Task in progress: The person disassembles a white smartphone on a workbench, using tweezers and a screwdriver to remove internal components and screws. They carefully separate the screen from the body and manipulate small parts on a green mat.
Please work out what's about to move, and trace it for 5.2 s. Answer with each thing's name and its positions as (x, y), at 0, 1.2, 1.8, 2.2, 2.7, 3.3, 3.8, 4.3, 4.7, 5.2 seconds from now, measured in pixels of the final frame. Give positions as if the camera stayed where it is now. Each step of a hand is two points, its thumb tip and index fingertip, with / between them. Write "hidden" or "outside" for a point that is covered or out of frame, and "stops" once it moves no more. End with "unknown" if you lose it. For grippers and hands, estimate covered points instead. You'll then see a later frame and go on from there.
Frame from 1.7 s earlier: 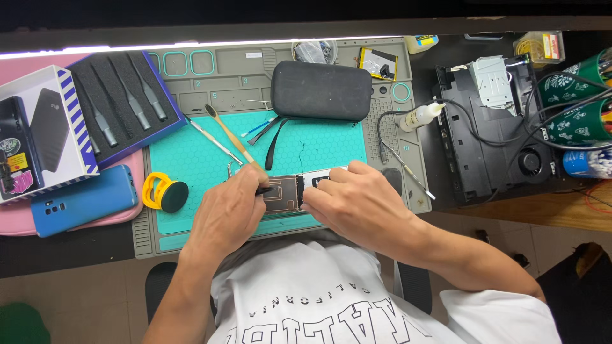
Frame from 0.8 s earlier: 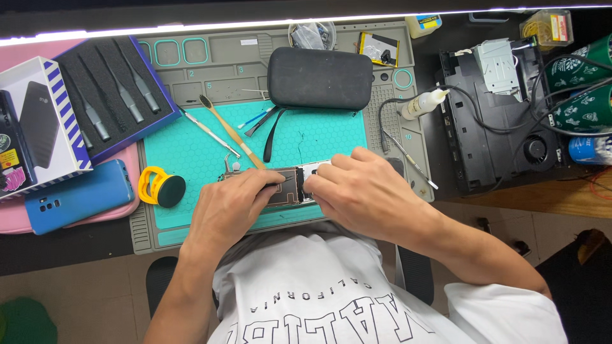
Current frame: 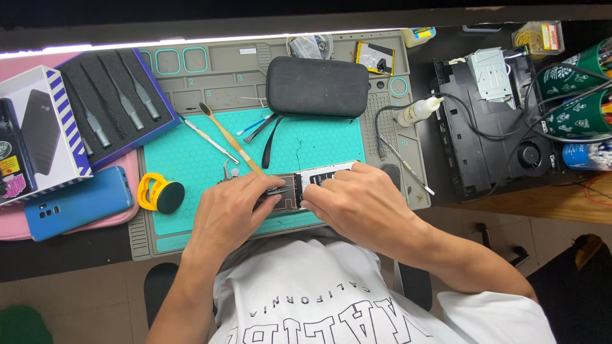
black tweezers: (275, 191) (275, 195) (274, 197) (274, 197) (276, 196) (269, 200) (274, 199) (271, 199) (271, 196) (250, 185)
left hand: (276, 194)/(280, 184) (278, 198)/(281, 188) (278, 199)/(281, 190) (278, 199)/(279, 190) (278, 200)/(280, 191) (279, 194)/(282, 189) (303, 195)/(299, 192) (300, 193)/(298, 192) (300, 195)/(295, 188) (266, 177)/(261, 178)
right hand: (313, 200)/(316, 200) (322, 206)/(315, 200) (330, 201)/(319, 199) (310, 212)/(318, 196) (327, 207)/(320, 194) (315, 196)/(323, 199) stops

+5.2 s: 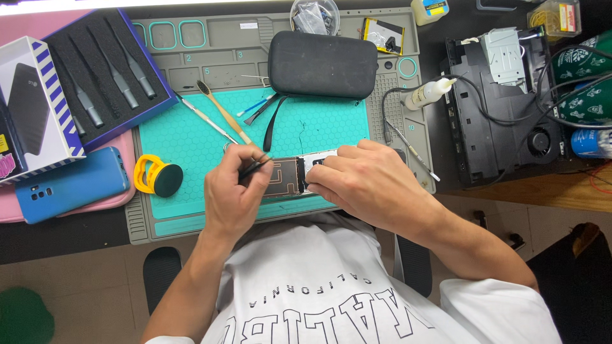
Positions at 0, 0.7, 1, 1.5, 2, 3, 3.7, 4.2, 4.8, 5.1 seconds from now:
black tweezers: (251, 169) (265, 173) (268, 173) (269, 174) (269, 174) (268, 175) (268, 175) (267, 175) (252, 158) (258, 152)
gray precision screwdriver: hidden hidden hidden hidden hidden hidden hidden hidden (356, 174) (336, 173)
left hand: (268, 161)/(263, 162) (281, 172)/(276, 172) (281, 173)/(279, 172) (280, 173)/(278, 174) (280, 175)/(277, 171) (271, 175)/(270, 167) (273, 175)/(272, 168) (273, 176)/(271, 168) (254, 163)/(261, 158) (256, 158)/(270, 145)
right hand: (317, 182)/(317, 180) (320, 178)/(320, 180) (319, 179)/(321, 178) (320, 178)/(321, 179) (321, 178)/(323, 179) (322, 178)/(325, 178) (322, 176)/(326, 178) (325, 175)/(330, 177) (373, 166)/(368, 165) (351, 181)/(350, 163)

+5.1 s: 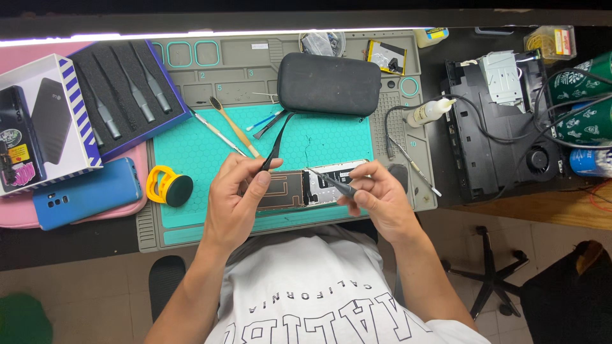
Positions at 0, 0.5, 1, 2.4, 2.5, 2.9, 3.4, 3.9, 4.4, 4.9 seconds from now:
black tweezers: (266, 165) (289, 166) (288, 165) (294, 174) (294, 174) (294, 175) (293, 176) (293, 177) (272, 155) (226, 104)
gray precision screwdriver: (339, 186) (334, 177) (330, 177) (338, 173) (339, 173) (337, 174) (337, 175) (337, 175) (349, 164) (341, 150)
left hand: (265, 171)/(278, 159) (290, 169)/(297, 151) (287, 170)/(292, 155) (298, 178)/(300, 161) (296, 179)/(299, 162) (295, 180)/(297, 164) (295, 179)/(297, 164) (296, 179)/(298, 165) (275, 160)/(273, 149) (223, 111)/(224, 99)
right hand: (355, 195)/(353, 177) (349, 186)/(344, 174) (346, 187)/(342, 176) (345, 181)/(341, 165) (345, 181)/(341, 165) (344, 182)/(340, 166) (343, 183)/(340, 166) (343, 183)/(340, 167) (356, 172)/(352, 157) (347, 158)/(343, 145)

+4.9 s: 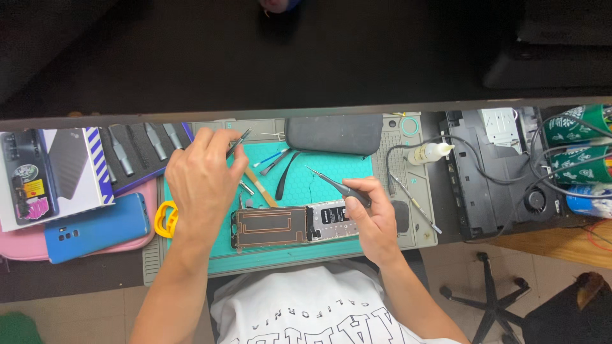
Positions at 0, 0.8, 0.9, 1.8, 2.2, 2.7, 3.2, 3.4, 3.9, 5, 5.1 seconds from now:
black tweezers: (235, 144) (237, 141) (237, 142) (224, 155) (222, 155) (229, 151) (221, 155) (226, 153) (229, 151) (235, 150) (234, 150)
gray precision screwdriver: (344, 189) (344, 188) (342, 188) (284, 154) (294, 153) (287, 155) (284, 149) (286, 147) stops
left hand: (232, 150)/(234, 141) (231, 150)/(235, 139) (232, 150)/(236, 139) (230, 156)/(221, 151) (232, 154)/(218, 159) (226, 156)/(227, 151) (218, 158)/(219, 152) (226, 157)/(225, 149) (231, 155)/(229, 148) stops
right hand: (350, 198)/(346, 184) (347, 195)/(344, 181) (346, 195)/(342, 181) (294, 161)/(286, 157) (297, 156)/(290, 154) (289, 155)/(280, 156) (289, 149)/(282, 150) (297, 147)/(289, 148) (304, 148)/(294, 147) (301, 149)/(290, 149) (306, 147)/(294, 148)

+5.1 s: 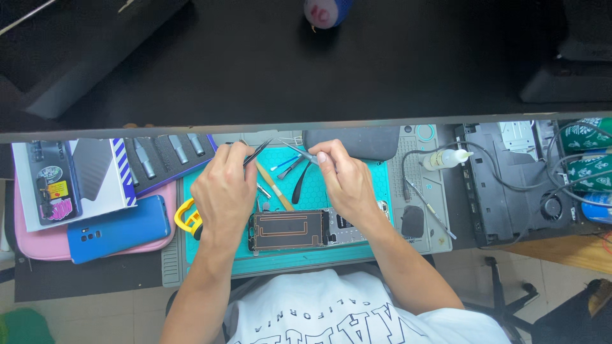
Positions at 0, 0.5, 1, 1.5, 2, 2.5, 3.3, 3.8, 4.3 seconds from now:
gray precision screwdriver: (308, 157) (308, 157) (309, 157) (310, 160) (312, 160) (312, 160) (313, 160) (316, 162) (322, 159)

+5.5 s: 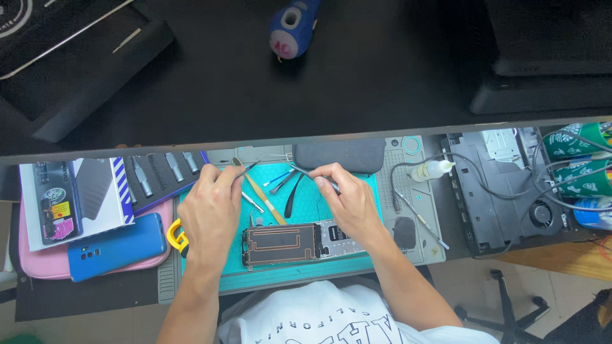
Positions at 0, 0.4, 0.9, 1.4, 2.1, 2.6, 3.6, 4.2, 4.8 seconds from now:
white smartphone: (315, 241) (315, 241) (315, 241) (315, 241) (316, 241) (314, 240) (313, 246) (334, 237) (346, 236)
black tweezers: (243, 170) (246, 170) (250, 180) (284, 233) (233, 260) (245, 255) (272, 264) (286, 248) (279, 247)
gray precision screwdriver: (317, 178) (317, 181) (320, 181) (375, 203) (357, 224) (352, 224) hidden hidden hidden
yellow suction cup: (179, 237) (180, 235) (181, 234) (195, 234) stops
left hand: (234, 180)/(240, 173) (237, 181)/(242, 172) (245, 186)/(250, 180) (297, 241)/(289, 230) (254, 257)/(245, 242) (259, 269)/(258, 226) (303, 276)/(296, 236) (312, 251)/(303, 215) (291, 237)/(281, 204)
right hand: (319, 179)/(313, 179) (319, 181)/(313, 181) (323, 181)/(316, 182) (375, 205)/(373, 201) (341, 221)/(335, 212) (339, 227)/(334, 217) (313, 283)/(303, 220) (338, 269)/(334, 213) (355, 265)/(354, 209)

